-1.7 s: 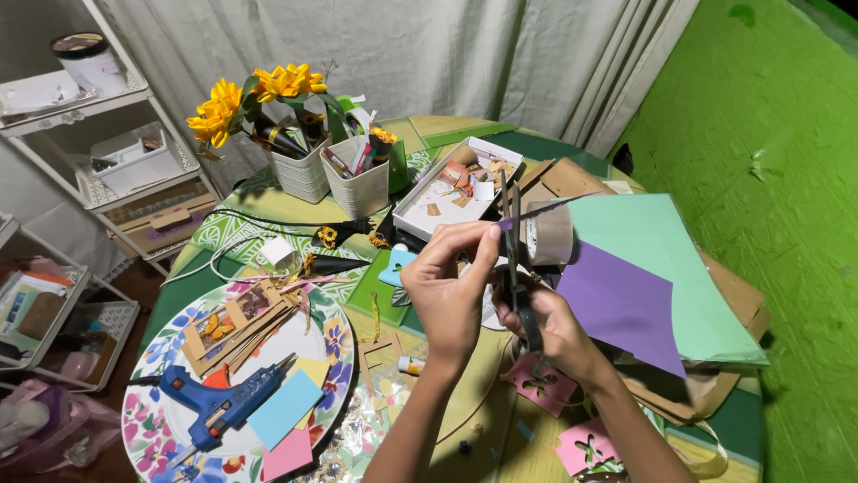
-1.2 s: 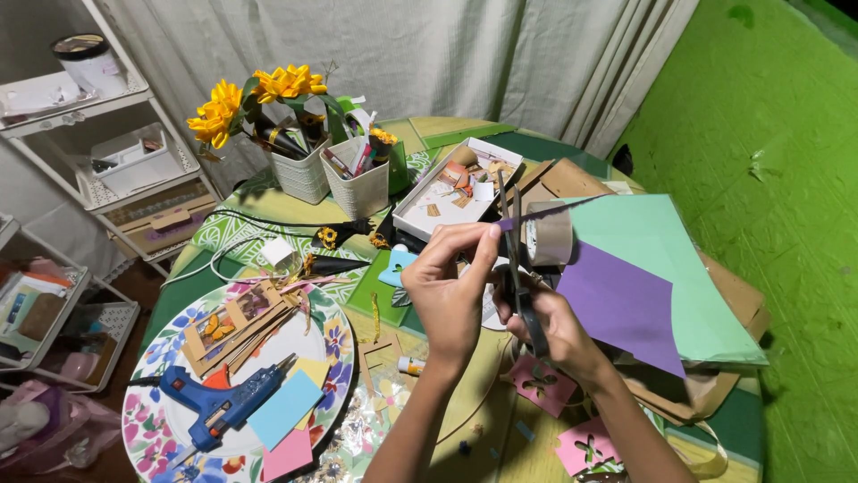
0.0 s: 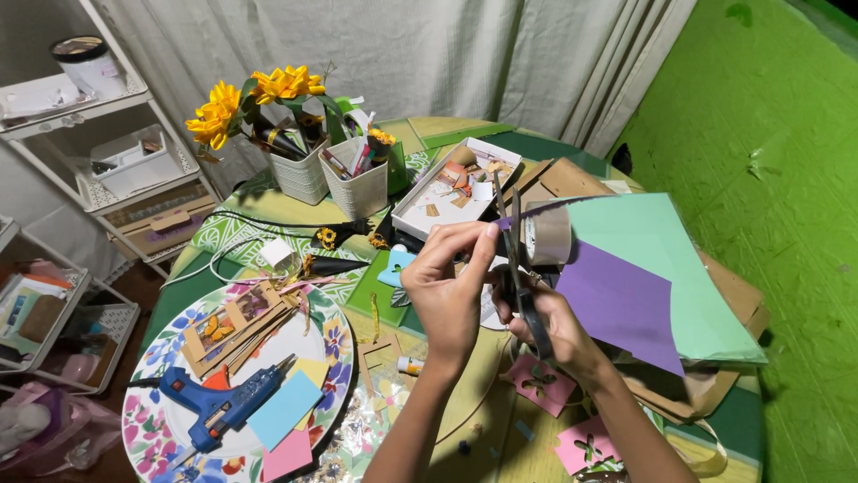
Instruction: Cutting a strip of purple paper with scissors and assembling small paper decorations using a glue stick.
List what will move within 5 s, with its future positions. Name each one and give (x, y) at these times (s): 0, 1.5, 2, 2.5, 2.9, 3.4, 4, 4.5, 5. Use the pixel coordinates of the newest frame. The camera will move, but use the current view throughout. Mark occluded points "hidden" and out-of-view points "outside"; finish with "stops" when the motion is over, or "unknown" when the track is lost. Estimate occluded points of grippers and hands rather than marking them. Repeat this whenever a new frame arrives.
purple paper strip: (547, 205) (550, 209) (556, 222) (550, 209) (540, 209) stops

